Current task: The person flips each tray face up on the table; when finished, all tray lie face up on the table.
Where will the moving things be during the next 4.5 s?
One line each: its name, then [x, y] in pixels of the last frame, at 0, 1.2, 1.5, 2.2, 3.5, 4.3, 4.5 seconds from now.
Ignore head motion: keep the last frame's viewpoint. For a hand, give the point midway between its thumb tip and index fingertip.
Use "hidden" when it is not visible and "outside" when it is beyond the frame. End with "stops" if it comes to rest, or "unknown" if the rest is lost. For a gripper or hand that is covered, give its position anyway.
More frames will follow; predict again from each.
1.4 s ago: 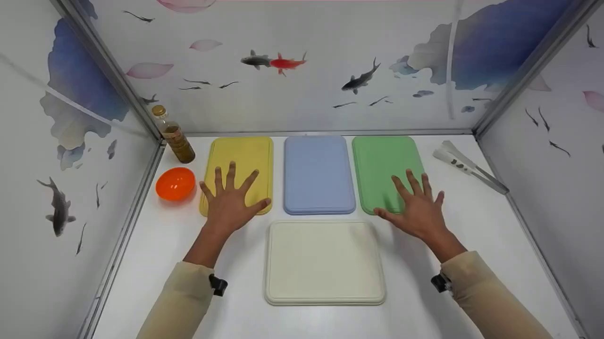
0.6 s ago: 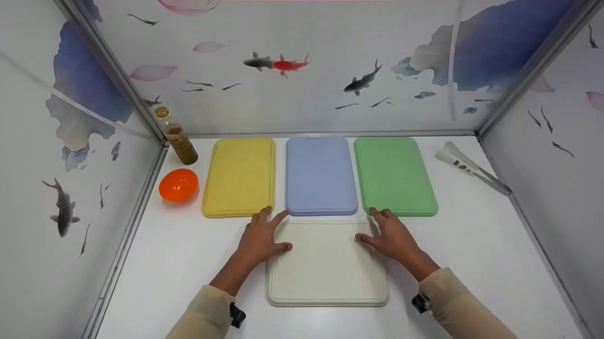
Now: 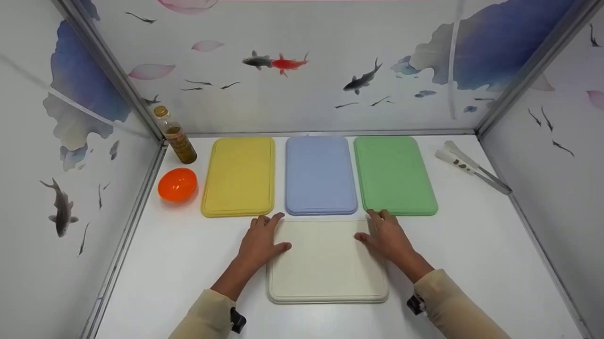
cream plastic tray: [327, 261] [323, 254] [319, 249] [315, 240] [320, 230] [327, 225] [329, 225]
left hand: [291, 230] [284, 221] [280, 211] [278, 195] [294, 182] [314, 179] [318, 178]
right hand: [366, 222] [362, 222] [361, 222] [355, 220] [346, 218] stops

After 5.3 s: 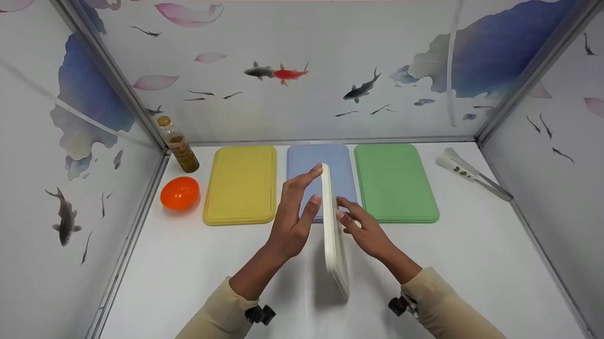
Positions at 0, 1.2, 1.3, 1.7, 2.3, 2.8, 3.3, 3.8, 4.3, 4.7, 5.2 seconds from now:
cream plastic tray: [334, 232] [344, 232] [345, 232] [346, 231] [352, 231] [356, 233] [353, 231] [343, 234] [336, 237] [334, 239] [332, 244]
left hand: [325, 186] [339, 190] [341, 190] [341, 183] [343, 196] [349, 200] [343, 202] [326, 207] [319, 214] [314, 213] [311, 220]
right hand: [340, 206] [339, 176] [340, 176] [341, 177] [352, 176] [367, 173] [378, 173] [382, 178] [380, 182] [377, 191] [374, 210]

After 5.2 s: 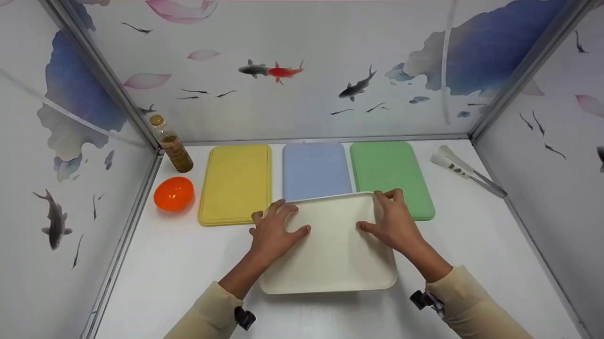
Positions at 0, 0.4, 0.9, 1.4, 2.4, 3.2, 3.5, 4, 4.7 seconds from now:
cream plastic tray: [329, 243] [329, 256] [330, 266] stops
left hand: [308, 219] [310, 227] [315, 235] [316, 237] [271, 214] [227, 206] [225, 205] [223, 204] [220, 196]
right hand: [371, 208] [368, 226] [363, 243] [363, 246] [336, 212] [282, 209] [274, 212] [269, 213] [268, 213]

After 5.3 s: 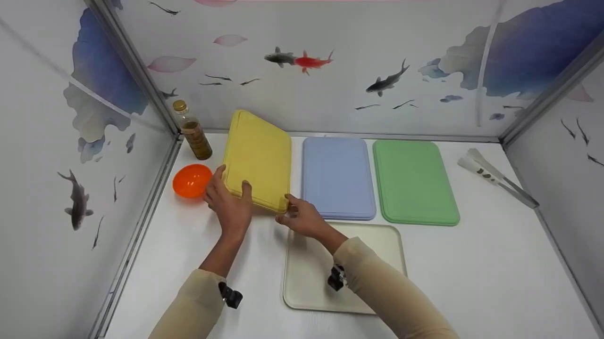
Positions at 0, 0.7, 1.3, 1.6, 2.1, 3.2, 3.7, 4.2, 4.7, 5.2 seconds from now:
yellow plastic tray: [258, 161] [264, 155] [272, 152] [276, 151] [280, 151] [291, 150] [294, 147] [283, 148] [271, 152] [266, 160]
left hand: [242, 175] [251, 168] [261, 166] [264, 165] [267, 165] [283, 176] [284, 176] [274, 176] [264, 178] [251, 180]
right hand: [286, 206] [282, 206] [279, 184] [278, 170] [276, 163] [295, 156] [301, 156] [295, 158] [288, 175] [290, 185]

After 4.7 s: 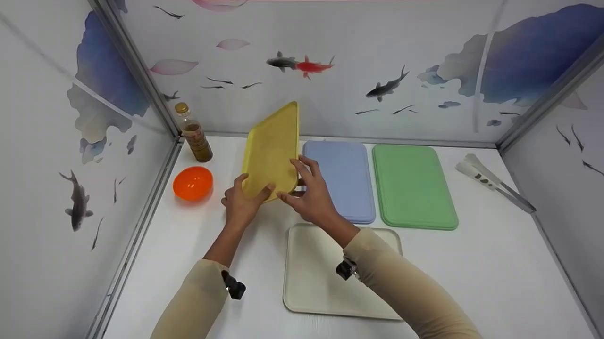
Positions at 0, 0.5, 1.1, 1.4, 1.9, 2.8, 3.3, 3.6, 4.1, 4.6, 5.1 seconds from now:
yellow plastic tray: [272, 154] [267, 163] [258, 176] stops
left hand: [265, 181] [252, 182] [241, 189] [241, 193] [242, 196] [247, 199] [267, 192] [289, 191] [310, 196] [321, 202] [321, 199]
right hand: [289, 177] [291, 188] [284, 201] [284, 202] [288, 201] [285, 207] [304, 200] [328, 197] [360, 198] [369, 203] [366, 204]

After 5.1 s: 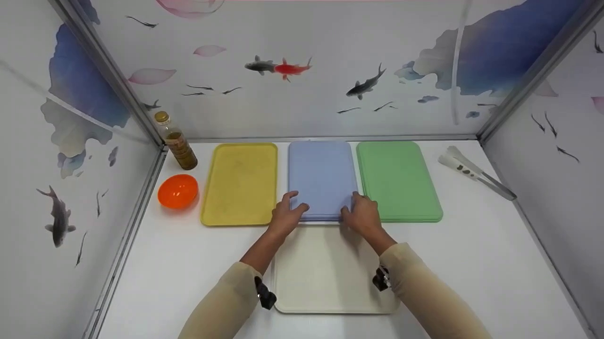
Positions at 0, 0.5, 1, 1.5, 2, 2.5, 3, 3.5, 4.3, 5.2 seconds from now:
light blue plastic tray: [323, 180] [321, 175] [317, 168] [317, 160] [317, 157] [320, 155] [323, 155] [327, 155] [332, 154] [339, 157]
left hand: [307, 199] [306, 196] [302, 185] [309, 179] [312, 178] [317, 177] [315, 174] [319, 171] [332, 180] [333, 188]
right hand: [353, 201] [350, 199] [345, 197] [339, 195] [335, 194] [330, 187] [319, 165] [320, 168] [331, 168] [342, 165]

